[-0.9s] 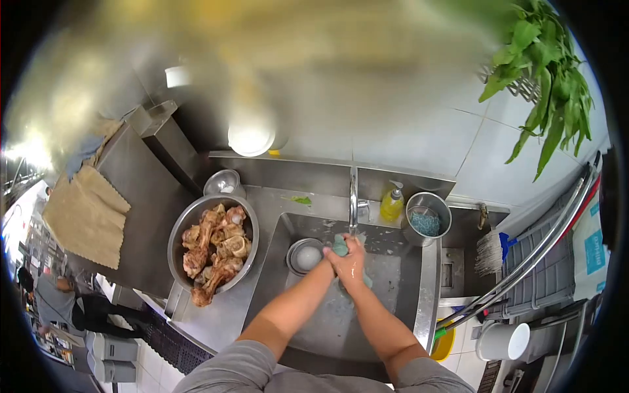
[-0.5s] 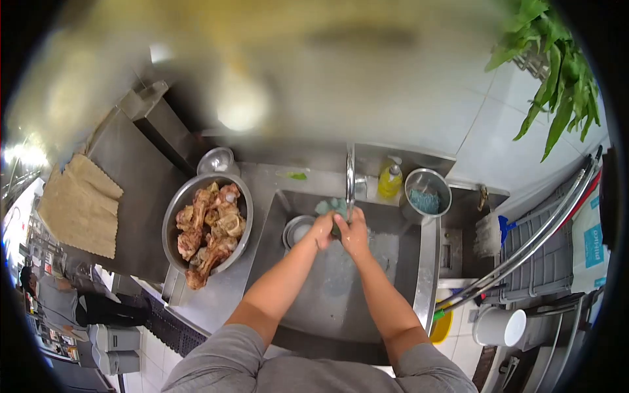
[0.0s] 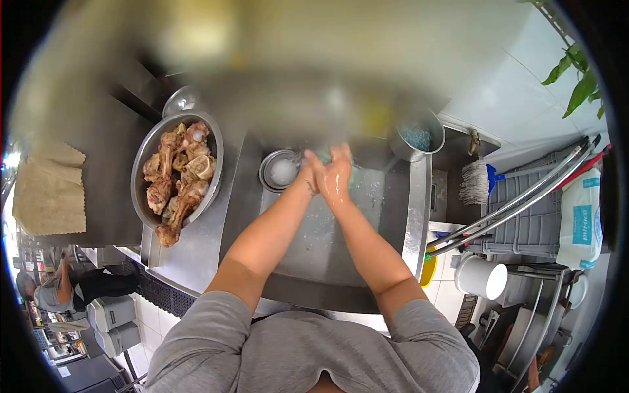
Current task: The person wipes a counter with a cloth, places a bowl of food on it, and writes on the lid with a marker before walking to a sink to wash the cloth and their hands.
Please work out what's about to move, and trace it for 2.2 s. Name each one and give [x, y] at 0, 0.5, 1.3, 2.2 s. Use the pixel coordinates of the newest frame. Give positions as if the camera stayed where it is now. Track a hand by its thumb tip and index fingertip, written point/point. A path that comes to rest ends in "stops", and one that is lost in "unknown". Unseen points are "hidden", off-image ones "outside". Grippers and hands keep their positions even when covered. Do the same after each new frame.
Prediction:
teal cleaning cloth: [331, 162] [333, 162] [332, 180] [327, 181]
left hand: [325, 144]/[336, 145] [320, 147]/[330, 145] [333, 167]/[326, 146] [328, 158]/[320, 151]
right hand: [317, 148]/[330, 146] [301, 151]/[313, 154] [321, 152]/[325, 149] [333, 145]/[323, 155]

